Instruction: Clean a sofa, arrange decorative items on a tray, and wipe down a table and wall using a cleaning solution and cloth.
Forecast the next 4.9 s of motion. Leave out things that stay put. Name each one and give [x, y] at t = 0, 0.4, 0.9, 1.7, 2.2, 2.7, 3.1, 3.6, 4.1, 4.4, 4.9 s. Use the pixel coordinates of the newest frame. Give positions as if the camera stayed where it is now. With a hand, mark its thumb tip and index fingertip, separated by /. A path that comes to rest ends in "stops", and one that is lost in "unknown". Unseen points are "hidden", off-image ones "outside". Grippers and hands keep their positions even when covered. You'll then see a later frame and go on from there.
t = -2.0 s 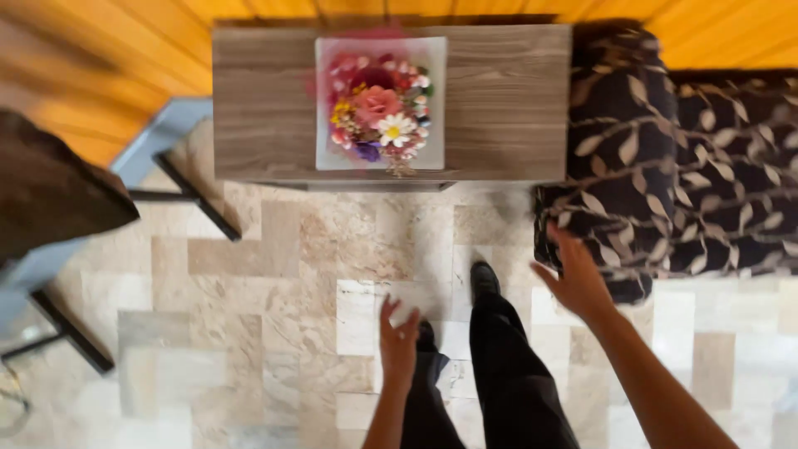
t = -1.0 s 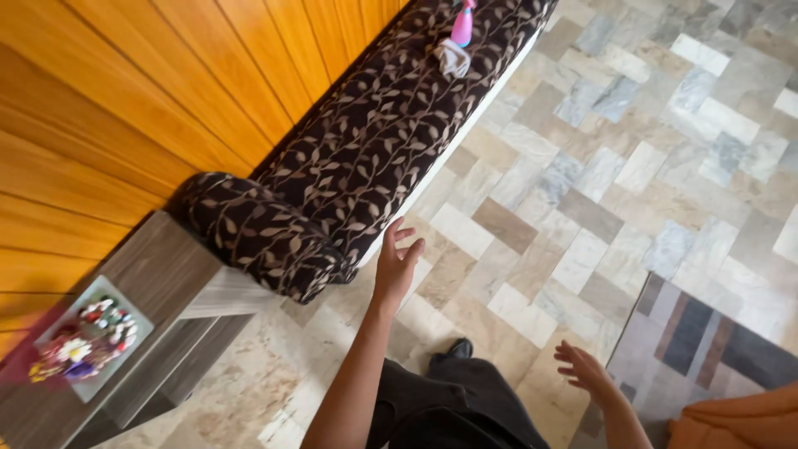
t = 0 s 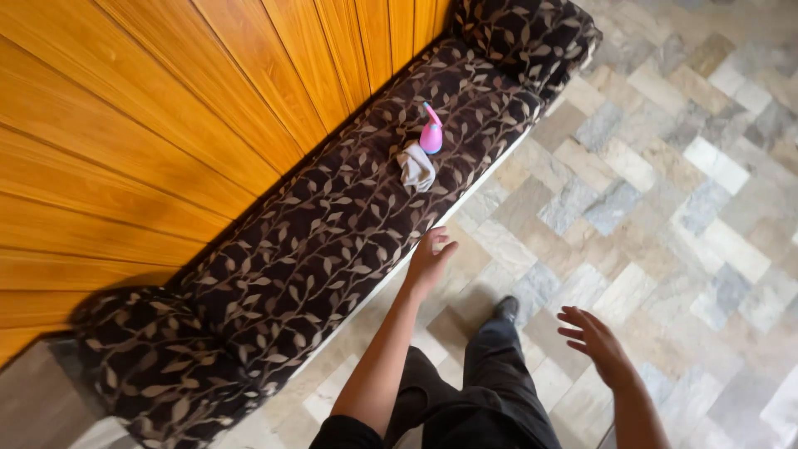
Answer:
pink spray bottle: [431, 133] [431, 133] [431, 133] [513, 94] outside outside outside outside outside outside outside
white cloth with yellow stripes: [415, 166] [415, 166] [415, 166] [492, 114] [760, 8] outside outside outside outside outside outside
left hand: [459, 244]/[445, 229] [443, 204]/[424, 204] [425, 163]/[417, 163] [501, 106]/[495, 97] [721, 1]/[714, 3] outside outside outside outside outside outside
right hand: [575, 308]/[565, 309] [584, 175]/[574, 180] [448, 114]/[455, 109] [531, 74]/[526, 63] outside outside outside outside outside outside outside

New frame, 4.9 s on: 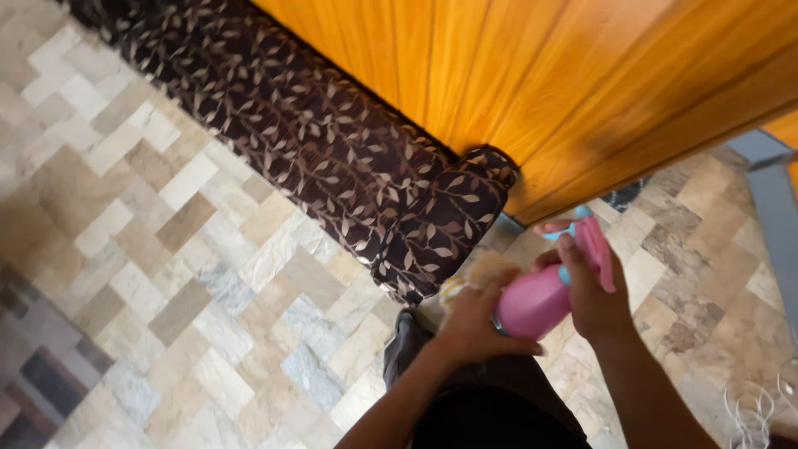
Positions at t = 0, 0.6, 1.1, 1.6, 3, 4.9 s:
pink spray bottle: [549, 289] [764, 206] outside outside [756, 206] [742, 360]
white cloth with yellow stripes: [478, 282] [582, 190] outside [691, 117] [690, 42] [712, 201]
left hand: [539, 354]/[519, 269] [589, 213]/[570, 164] outside [713, 146]/[701, 139] outside outside/[793, 200]
right hand: [567, 235]/[551, 225] [759, 178]/[795, 154] outside outside [740, 198]/[753, 171] [741, 336]/[755, 315]

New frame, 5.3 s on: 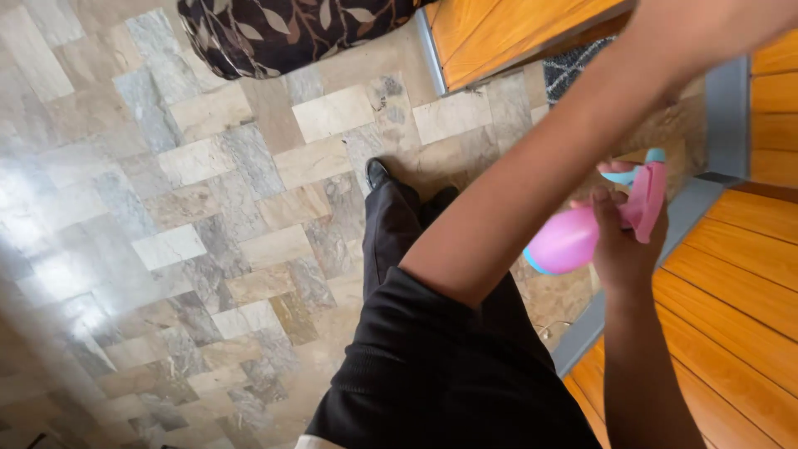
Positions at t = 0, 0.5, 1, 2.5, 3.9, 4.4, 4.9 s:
pink spray bottle: [583, 229] [598, 221] [575, 182] outside outside outside outside
left hand: outside/[602, 26] outside outside outside outside unknown
right hand: [597, 196]/[622, 167] [610, 189]/[632, 161] [584, 147]/[609, 107] outside outside outside outside

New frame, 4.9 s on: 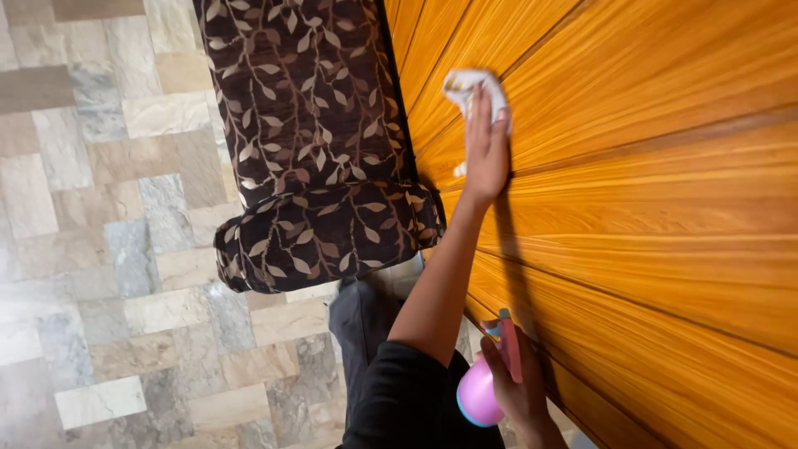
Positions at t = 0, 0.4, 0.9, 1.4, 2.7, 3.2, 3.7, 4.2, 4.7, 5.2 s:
pink spray bottle: [487, 380] [467, 335] [460, 270] [523, 134] [452, 281] [474, 337] [490, 378] [504, 438] outside outside
white cloth with yellow stripes: [476, 101] [431, 143] outside [436, 122] [528, 15] [451, 138] [536, 229] [647, 399] hidden hidden
left hand: [501, 115]/[486, 86] [444, 138]/[437, 135] outside [417, 92]/[443, 92] [557, 63]/[549, 19] [468, 149]/[458, 138] [569, 279]/[550, 229] [604, 434]/[630, 407] unknown
right hand: [485, 343]/[488, 326] [470, 304]/[475, 291] [479, 238]/[487, 223] [566, 85]/[587, 67] [466, 243]/[482, 234] unknown

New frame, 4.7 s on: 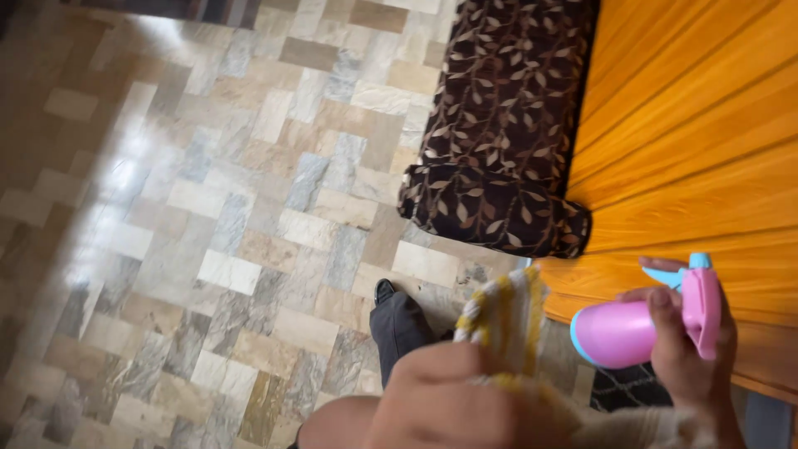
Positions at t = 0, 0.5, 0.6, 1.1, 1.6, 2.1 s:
pink spray bottle: [637, 328] [503, 251] [519, 257] [744, 149] [679, 176] [654, 175]
white cloth with yellow stripes: [517, 343] [337, 198] [407, 190] [706, 77] [743, 10] outside
left hand: [543, 425]/outside [379, 261]/[369, 250] [438, 215]/[435, 206] [700, 68]/[706, 44] [762, 32]/[748, 19] outside
right hand: [654, 296]/[671, 263] [527, 227]/[558, 185] [545, 236]/[575, 202] [797, 103]/outside [702, 146]/[710, 146] [665, 154]/[668, 159]

